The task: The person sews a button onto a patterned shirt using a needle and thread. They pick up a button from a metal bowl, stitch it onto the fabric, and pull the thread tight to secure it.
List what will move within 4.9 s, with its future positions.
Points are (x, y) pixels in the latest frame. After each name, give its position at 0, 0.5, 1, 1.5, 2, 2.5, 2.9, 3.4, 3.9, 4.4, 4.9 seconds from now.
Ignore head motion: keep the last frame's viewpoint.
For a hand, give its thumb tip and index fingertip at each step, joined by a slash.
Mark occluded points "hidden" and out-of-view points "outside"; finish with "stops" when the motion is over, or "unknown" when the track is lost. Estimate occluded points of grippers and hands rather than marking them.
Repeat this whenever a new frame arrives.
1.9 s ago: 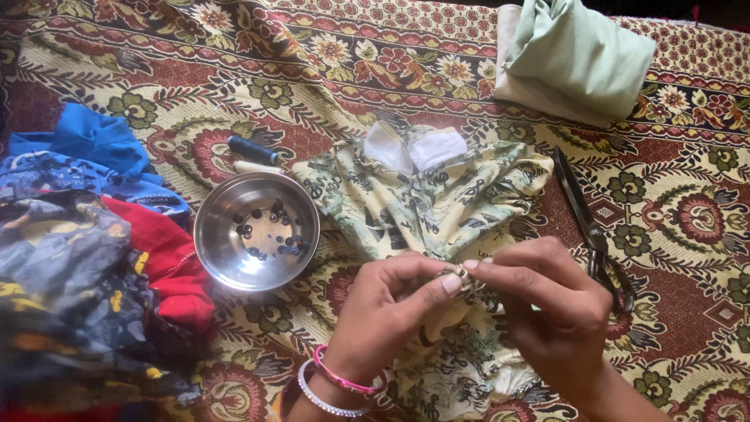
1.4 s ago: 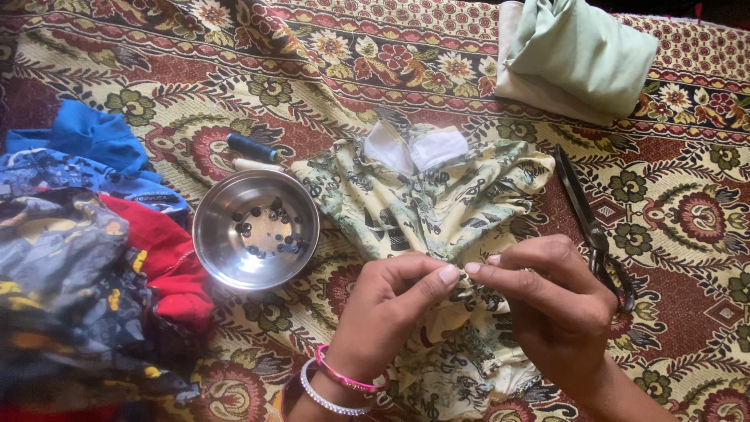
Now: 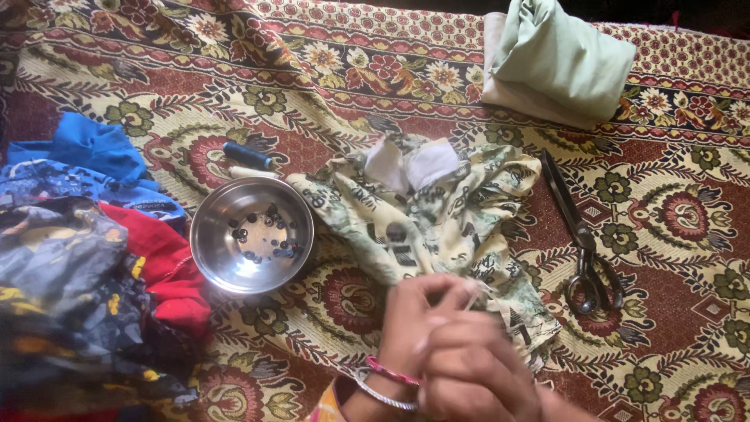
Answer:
needle with white thread: (471, 300) (455, 299) (512, 280) (572, 261) (437, 268) (423, 265) (421, 262) (430, 261) (439, 261) (466, 247) (570, 242)
small black button: hidden hidden hidden hidden hidden (417, 263) (416, 260) (427, 260) (438, 259) hidden hidden
left hand: (468, 283)/(470, 287) (388, 226)/(395, 229) (382, 223)/(384, 228) (416, 235)/(435, 246) (407, 232)/(442, 218) (376, 227)/(439, 212) (386, 235)/(426, 208) (391, 242)/(429, 211) (405, 236)/(429, 209) (451, 254)/(457, 232) (445, 259)/(443, 252)
right hand: (436, 384)/(441, 377) (488, 376)/(499, 382) (616, 322)/(614, 326) (620, 235)/(613, 234) (454, 281)/(445, 265) (439, 281)/(430, 262) (438, 279)/(429, 261) (439, 276)/(429, 262) (445, 271)/(442, 241) (478, 248)/(473, 245) (741, 178)/(718, 188)

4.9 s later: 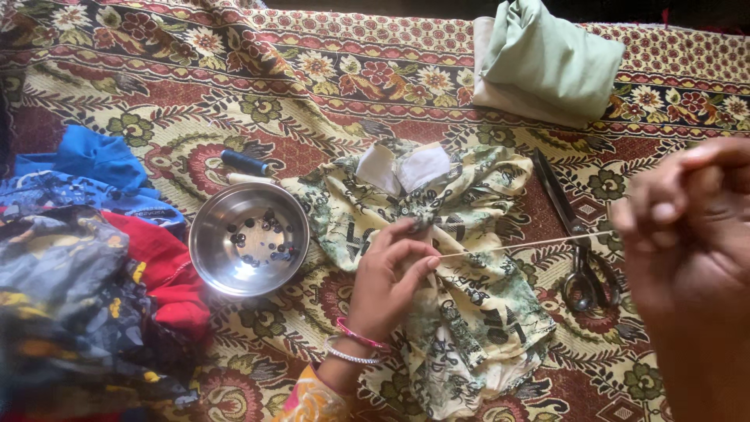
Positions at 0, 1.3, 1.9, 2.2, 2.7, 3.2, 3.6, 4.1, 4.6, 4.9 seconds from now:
needle with white thread: (551, 240) (444, 258) (463, 270) (463, 271) (479, 266) (481, 272) (473, 264) (474, 263) (473, 265) (462, 274)
small black button: hidden (441, 262) (450, 267) (454, 270) (454, 275) (459, 275) (463, 276) (460, 278) (457, 280) (455, 287)
left hand: (435, 261)/(433, 254) (431, 267)/(430, 248) (445, 271)/(438, 234) (441, 257)/(440, 235) (448, 273)/(447, 247) (456, 280)/(453, 244) (465, 295)/(455, 246) (465, 297)/(465, 261) (457, 295)/(463, 259) (451, 298)/(460, 248)
right hand: (707, 172)/(686, 183) (459, 270)/(451, 255) (481, 281)/(478, 271) (477, 278)/(474, 270) (497, 272)/(495, 265) (505, 273)/(494, 246) (493, 267)/(486, 254) (501, 268)/(485, 255) (484, 276)/(477, 264) (482, 282)/(470, 269)

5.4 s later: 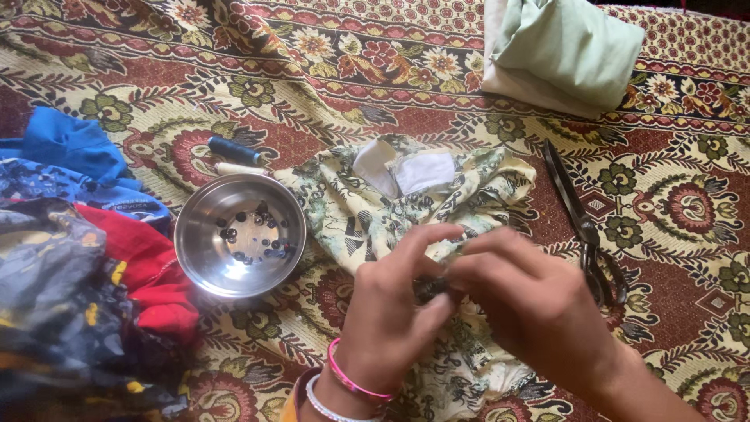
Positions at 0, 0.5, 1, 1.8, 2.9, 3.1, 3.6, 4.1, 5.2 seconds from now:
needle with white thread: hidden hidden hidden (435, 301) (456, 322) (438, 337) (439, 301) (439, 284) (493, 340)
left hand: (453, 292)/(459, 223) (446, 276)/(454, 218) (459, 284)/(447, 229) (433, 241)/(434, 226) (456, 269)/(428, 316) (470, 290)/(439, 327) (441, 243)/(441, 269) (424, 234)/(440, 241) (373, 202)/(378, 199)
right hand: (461, 287)/(454, 268) (458, 280)/(450, 254) (468, 259)/(463, 244) (452, 340)/(452, 328) (458, 360)/(456, 342) (430, 394)/(427, 377) (440, 357)/(431, 342) (456, 323)/(442, 308) outside

